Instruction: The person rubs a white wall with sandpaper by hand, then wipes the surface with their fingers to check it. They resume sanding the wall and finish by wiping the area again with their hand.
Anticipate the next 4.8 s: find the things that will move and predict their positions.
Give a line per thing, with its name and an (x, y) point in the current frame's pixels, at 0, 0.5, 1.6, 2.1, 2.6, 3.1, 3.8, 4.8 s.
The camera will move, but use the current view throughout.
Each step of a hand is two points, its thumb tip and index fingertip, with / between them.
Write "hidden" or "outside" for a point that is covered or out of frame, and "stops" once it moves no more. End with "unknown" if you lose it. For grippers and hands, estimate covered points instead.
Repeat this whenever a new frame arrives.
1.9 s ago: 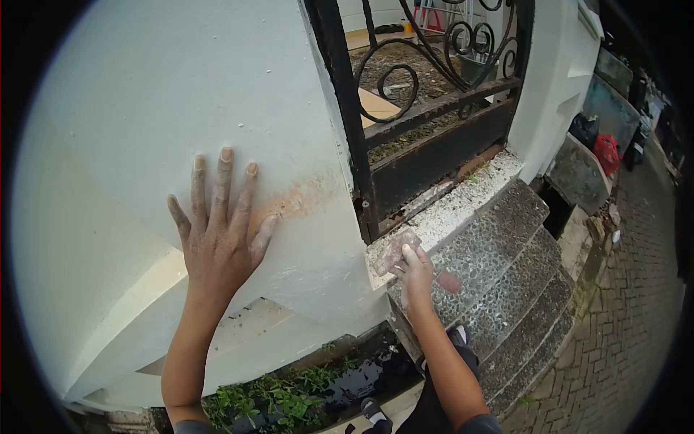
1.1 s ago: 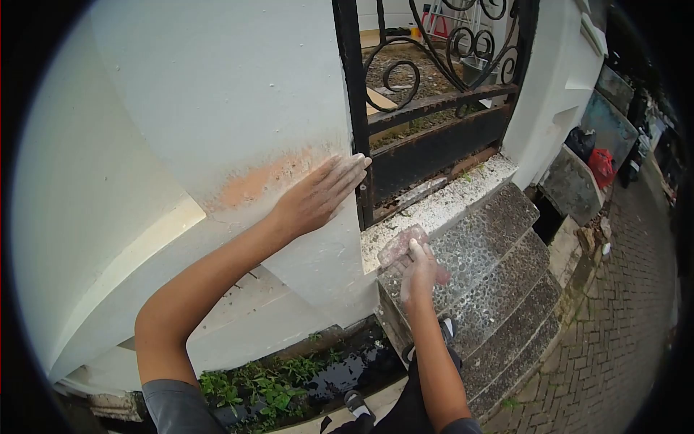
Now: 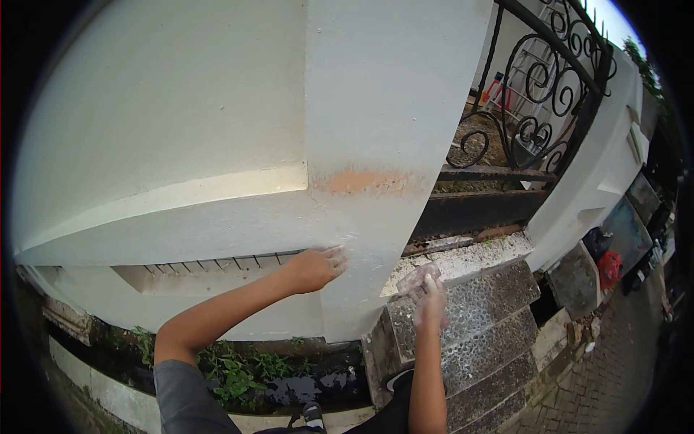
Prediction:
dusty reddish sandpaper piece: (418, 280) (397, 284) (371, 289) (373, 278) (367, 294) (375, 295) (413, 191) (398, 186)
left hand: (332, 275)/(340, 261) (345, 301)/(338, 302) (340, 315)/(343, 308) (357, 285)/(358, 279) (368, 291)/(365, 287) (363, 185)/(376, 176) (321, 138)/(351, 128) (295, 169)/(334, 151)
right hand: (427, 277)/(426, 268) (404, 283)/(403, 275) (380, 286)/(375, 279) (384, 282)/(380, 278) (369, 301)/(369, 290) (372, 298)/(377, 296) (414, 197)/(415, 182) (385, 193)/(387, 181)

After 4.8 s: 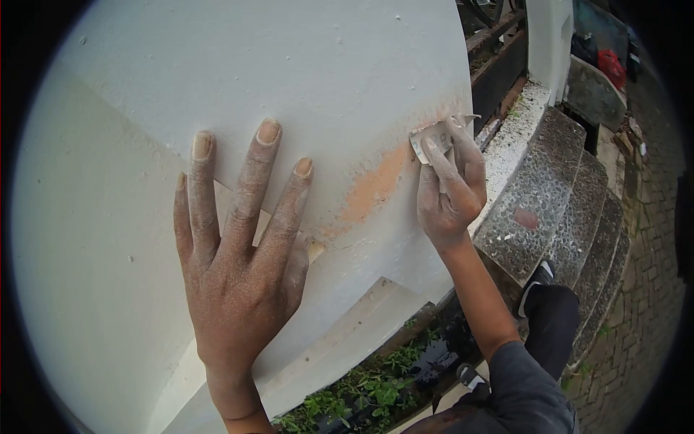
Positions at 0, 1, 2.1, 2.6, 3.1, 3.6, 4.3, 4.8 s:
dusty reddish sandpaper piece: (436, 139) (433, 142) (365, 120) (347, 178) (366, 211) (333, 173) (371, 210) (340, 149)
left hand: (281, 244)/(309, 176) (318, 283)/(324, 222) (219, 233)/(227, 145) (222, 244)/(239, 148) (218, 253)/(247, 152) (220, 254)/(246, 145) (223, 259)/(246, 153) (232, 252)/(253, 147)
right hand: (424, 160)/(418, 144) (417, 164)/(414, 146) (321, 173)/(313, 156) (318, 226)/(307, 209) (331, 241)/(322, 230) (309, 221)/(296, 205) (345, 238)/(337, 227) (319, 200)/(307, 185)

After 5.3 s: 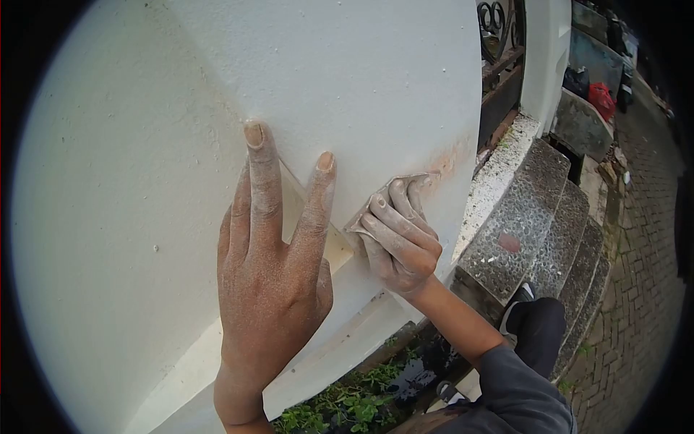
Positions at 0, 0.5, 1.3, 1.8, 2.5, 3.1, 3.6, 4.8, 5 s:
dusty reddish sandpaper piece: (386, 201) (381, 223) (365, 183) (375, 229) (367, 213) (364, 209) (361, 193) (363, 195) (367, 213)
left hand: (280, 262)/(333, 163) (283, 263)/(333, 159) (264, 246)/(323, 157) (252, 249)/(304, 158) (262, 252)/(310, 155) (266, 252)/(311, 154) stops
right hand: (361, 229)/(357, 217) (354, 254)/(347, 241) (340, 236)/(329, 222) (345, 259)/(340, 249) (339, 253)/(331, 238) (343, 253)/(334, 242) (334, 250)/(324, 238) (334, 248)/(323, 238) (338, 255)/(328, 247)

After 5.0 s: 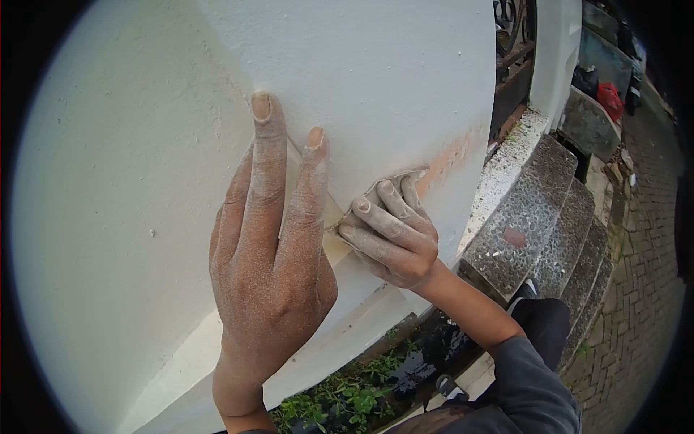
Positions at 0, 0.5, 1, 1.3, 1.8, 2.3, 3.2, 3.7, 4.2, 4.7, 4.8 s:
dusty reddish sandpaper piece: (376, 199) (384, 215) (372, 188) (371, 185) (378, 194) (389, 229) (380, 210) (371, 182) (384, 207) (380, 197) (390, 205)
right hand: (345, 243)/(335, 233) (354, 251)/(346, 237) (350, 243)/(337, 229) (341, 236)/(331, 221) (347, 241)/(340, 227) (366, 259)/(358, 252) (350, 249)/(346, 238) (340, 234)/(333, 222) (359, 244)/(350, 233) (355, 244)/(342, 230) (367, 246)/(354, 237)

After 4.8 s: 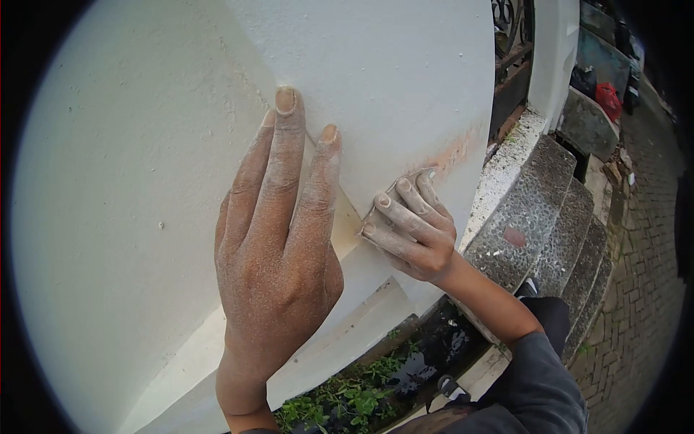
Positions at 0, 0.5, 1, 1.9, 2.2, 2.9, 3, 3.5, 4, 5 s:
dusty reddish sandpaper piece: (395, 200) (384, 195) (379, 177) (395, 165) (429, 155) (403, 158) (408, 207) (389, 176) (395, 194) (397, 185)
left hand: (274, 234)/(336, 133) (274, 237)/(335, 135) (278, 230)/(339, 132) (277, 239)/(355, 143) (278, 238)/(357, 150) (294, 243)/(364, 148) (288, 243)/(353, 142) (300, 222)/(360, 138) (289, 247)/(362, 140) (284, 227)/(350, 137)
right hand: (373, 240)/(361, 231) (356, 236)/(347, 226) (348, 228)/(343, 217) (367, 212)/(366, 195) (405, 183)/(405, 169) (372, 199)/(369, 184) (379, 235)/(376, 222) (371, 223)/(365, 207) (373, 225)/(373, 219) (380, 219)/(377, 208)

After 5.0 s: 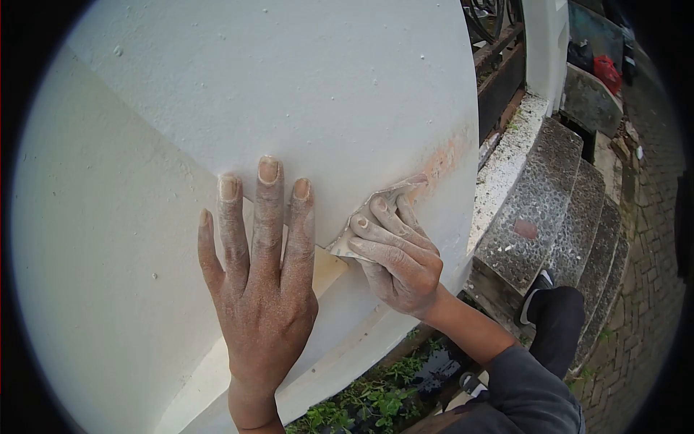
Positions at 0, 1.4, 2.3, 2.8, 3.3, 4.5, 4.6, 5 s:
dusty reddish sandpaper piece: (371, 215) (363, 206) (367, 184) (378, 236) (382, 198) (353, 221) (445, 145) (387, 199)
left hand: (259, 271)/(302, 181) (259, 278)/(303, 192) (262, 282)/(307, 192) (268, 274)/(300, 194) (268, 277)/(300, 194) (253, 285)/(270, 185) (255, 288)/(274, 188) (257, 299)/(269, 195)
right hand: (356, 251)/(349, 243) (336, 242)/(333, 240) (335, 228)/(328, 218) (363, 259)/(353, 250) (361, 230)/(355, 220) (353, 256)/(339, 247) (423, 169)/(419, 154) (356, 249)/(347, 236)

